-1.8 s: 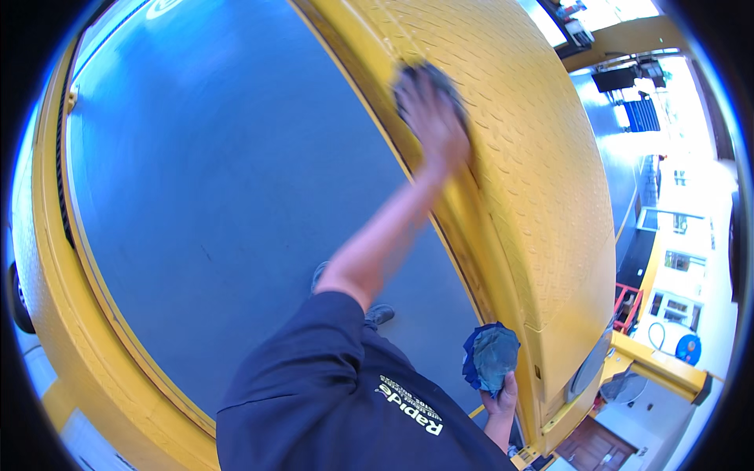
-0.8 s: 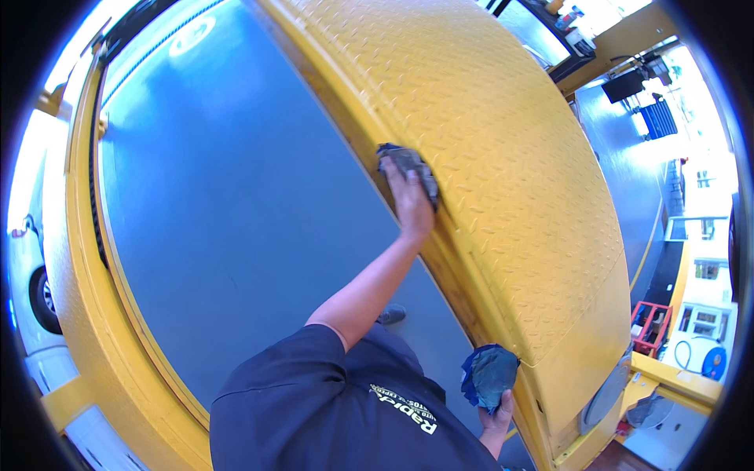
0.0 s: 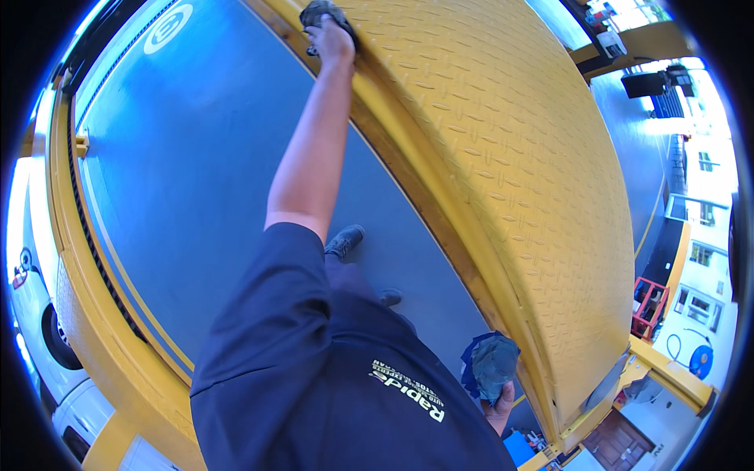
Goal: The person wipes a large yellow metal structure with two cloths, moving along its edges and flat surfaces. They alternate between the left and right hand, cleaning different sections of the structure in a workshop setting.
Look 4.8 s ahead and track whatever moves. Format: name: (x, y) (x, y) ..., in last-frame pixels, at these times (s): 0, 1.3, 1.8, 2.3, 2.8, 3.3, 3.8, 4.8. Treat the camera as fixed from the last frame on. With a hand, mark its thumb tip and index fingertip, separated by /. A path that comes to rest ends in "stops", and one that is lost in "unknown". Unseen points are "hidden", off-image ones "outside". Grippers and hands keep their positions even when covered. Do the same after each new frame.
round grey-green and navy cloth: (328, 24) (390, 95) (346, 39) outside (406, 123) (299, 19) (314, 13) (373, 84)
round grey-green and blue cloth: (490, 366) (490, 345) (507, 324) (501, 333) (493, 343) (487, 373) (475, 360) (448, 387)
left hand: (327, 18)/(311, 25) (399, 98)/(372, 73) (349, 39)/(328, 31) outside (412, 119)/(377, 96) (297, 10)/(302, 2) (312, 2)/(296, 3) (372, 56)/(382, 55)
right hand: (508, 383)/(498, 357) (512, 365)/(501, 332) (530, 347)/(520, 312) unknown

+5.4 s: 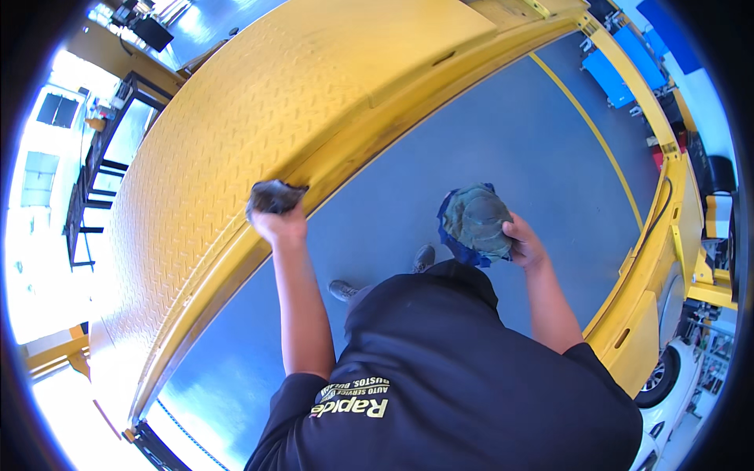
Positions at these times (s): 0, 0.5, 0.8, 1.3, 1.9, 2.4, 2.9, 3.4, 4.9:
round grey-green and navy cloth: (276, 198) (404, 131) (425, 152) (435, 164) (322, 74) (374, 43) (389, 46) (313, 80) (448, 26)
round grey-green and blue cloth: (476, 224) (516, 240) (515, 245) (508, 285) (490, 263) (480, 263) (453, 257) (485, 259) (498, 267)
left hand: (252, 196)/(263, 187) (363, 114)/(403, 96) (392, 119)/(436, 120) (415, 122)/(442, 141) (324, 93)/(337, 57) (360, 63)/(386, 39) (367, 65)/(393, 55) (296, 103)/(320, 89) (449, 32)/(453, 31)
right hand: (508, 224)/(482, 208) (547, 249)/(525, 228) (548, 253)/(528, 231) (533, 300)/(520, 277) (517, 276)/(501, 259) (507, 275)/(489, 260) (478, 276)/(465, 256) (508, 278)/(496, 258) (519, 284)/(510, 262)

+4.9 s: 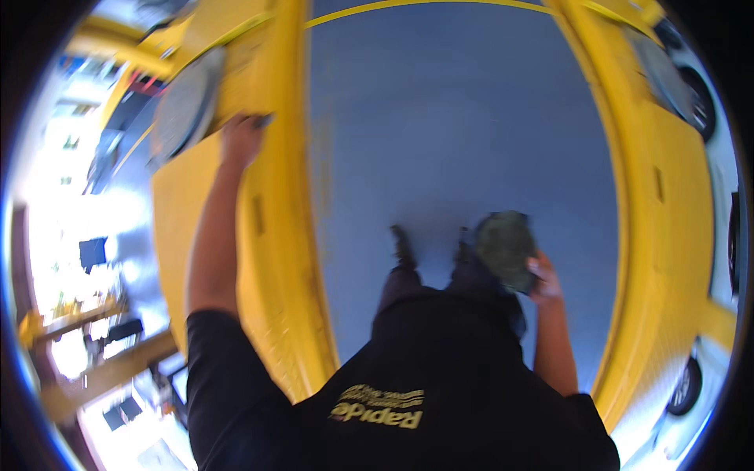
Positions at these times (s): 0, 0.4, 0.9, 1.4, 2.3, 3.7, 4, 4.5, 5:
round grey-green and navy cloth: (250, 122) (254, 182) (264, 243) (353, 126) (544, 37) (591, 51) (606, 106) (599, 65) (624, 130)
round grey-green and blue cloth: (505, 250) (503, 232) (444, 176) (508, 127) (632, 67) stops
left hand: (256, 126)/(258, 118) (265, 199)/(258, 176) (249, 240)/(261, 233) (318, 108)/(348, 103) (548, 10)/(564, 33) (598, 23)/(608, 35) (595, 17)/(607, 32) (600, 14)/(609, 32) (617, 17)/(620, 34)
right hand: (531, 261)/(510, 235) (531, 245)/(506, 216) (471, 178)/(445, 157) (538, 126)/(513, 114) (584, 70)/(572, 63) (597, 59)/(598, 68) (616, 126)/(613, 130) (608, 83)/(610, 95) (633, 153)/(630, 162)

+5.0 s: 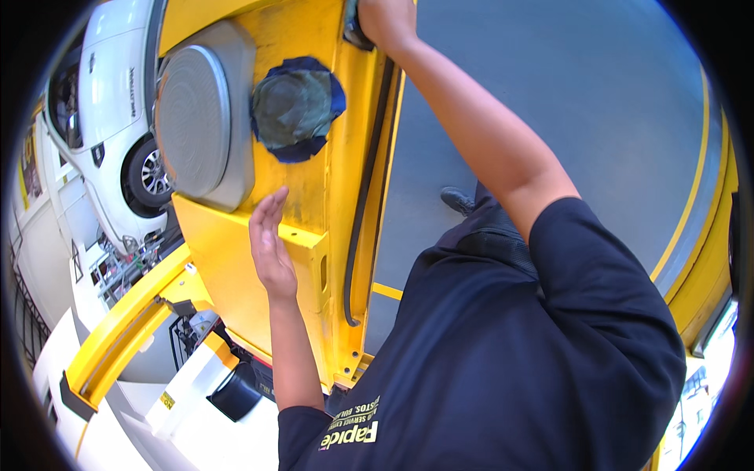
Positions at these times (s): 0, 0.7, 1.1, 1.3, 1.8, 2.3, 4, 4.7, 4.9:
round grey-green and navy cloth: (358, 24) (315, 223) (278, 208) (297, 227) (382, 285) (376, 316) outside outside outside
round grey-green and blue cloth: (296, 108) (296, 108) (296, 108) (296, 108) (296, 108) (296, 108) (296, 108) (231, 93) (164, 43)
left hand: (265, 230)/(271, 195) (272, 351)/(269, 328) (325, 357)/(320, 338) (365, 340)/(366, 320) (378, 309)/(375, 274) (364, 329)/(364, 311) (287, 161)/(266, 158) (193, 143)/(211, 113) (152, 82)/(155, 72)
right hand: outside (324, 261)/(319, 251) (277, 221)/(274, 206) (308, 251)/(308, 241) (345, 256)/(350, 262) (382, 269)/(389, 269) outside outside outside

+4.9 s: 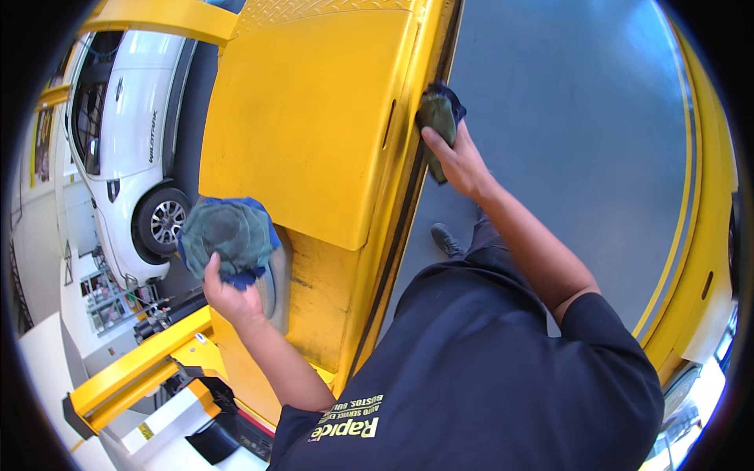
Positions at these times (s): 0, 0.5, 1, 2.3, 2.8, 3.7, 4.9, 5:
round grey-green and navy cloth: (439, 127) (388, 198) (392, 105) (373, 195) (404, 95) (400, 105) (394, 131) (393, 120)
round grey-green and blue cloth: (227, 240) (332, 194) (333, 191) (335, 191) (333, 191) (331, 192) stops
left hand: (216, 258)/(210, 234) (347, 226)/(338, 185) (339, 211)/(334, 169) (329, 209)/(323, 165) unknown
right hand: (425, 132)/(435, 104) (382, 217)/(390, 176) (385, 107)/(409, 70) (369, 205)/(376, 171) (402, 102)/(407, 100) (403, 113)/(408, 98) (394, 94)/(405, 100) (396, 82)/(406, 88)

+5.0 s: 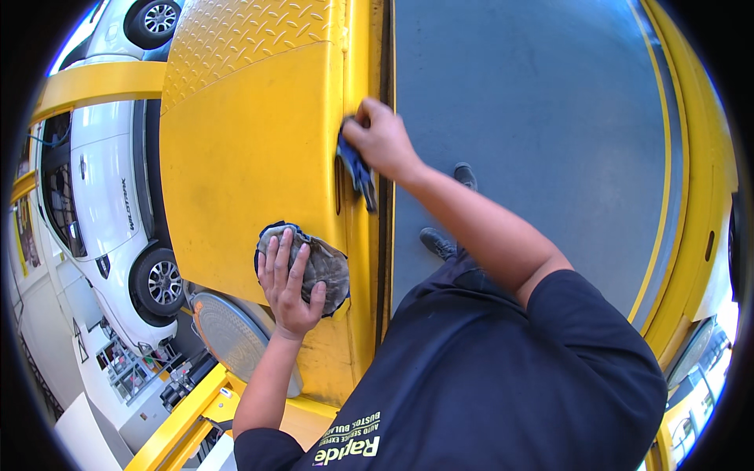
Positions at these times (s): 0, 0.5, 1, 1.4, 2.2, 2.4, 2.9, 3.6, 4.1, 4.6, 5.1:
round grey-green and navy cloth: (355, 162) (357, 166) (355, 129) (338, 191) (341, 68) (341, 63) (350, 258) (343, 253) (361, 235) (332, 267) (321, 252)
round grey-green and blue cloth: (303, 268) (303, 267) (304, 265) (305, 265) (305, 267) (303, 268) (303, 267) (296, 258) (244, 324) (292, 367) (345, 364)
left hand: (320, 281)/(305, 245) (320, 278)/(305, 241) (319, 273)/(304, 236) (321, 274)/(306, 237) (321, 282)/(304, 246) (318, 280)/(303, 244) (317, 274)/(302, 237) (309, 257)/(306, 240) (213, 339)/(211, 310) (267, 382)/(261, 361) (313, 381)/(308, 356)
right hand: (348, 120)/(360, 122) (349, 153)/(361, 136) (349, 98)/(360, 98) (336, 152)/(346, 154) (342, 42)/(352, 40) (334, 27)/(343, 22) (332, 262)/(341, 255) (333, 249)/(341, 244) (343, 229)/(354, 211) (328, 299)/(307, 283) (318, 287)/(305, 274)

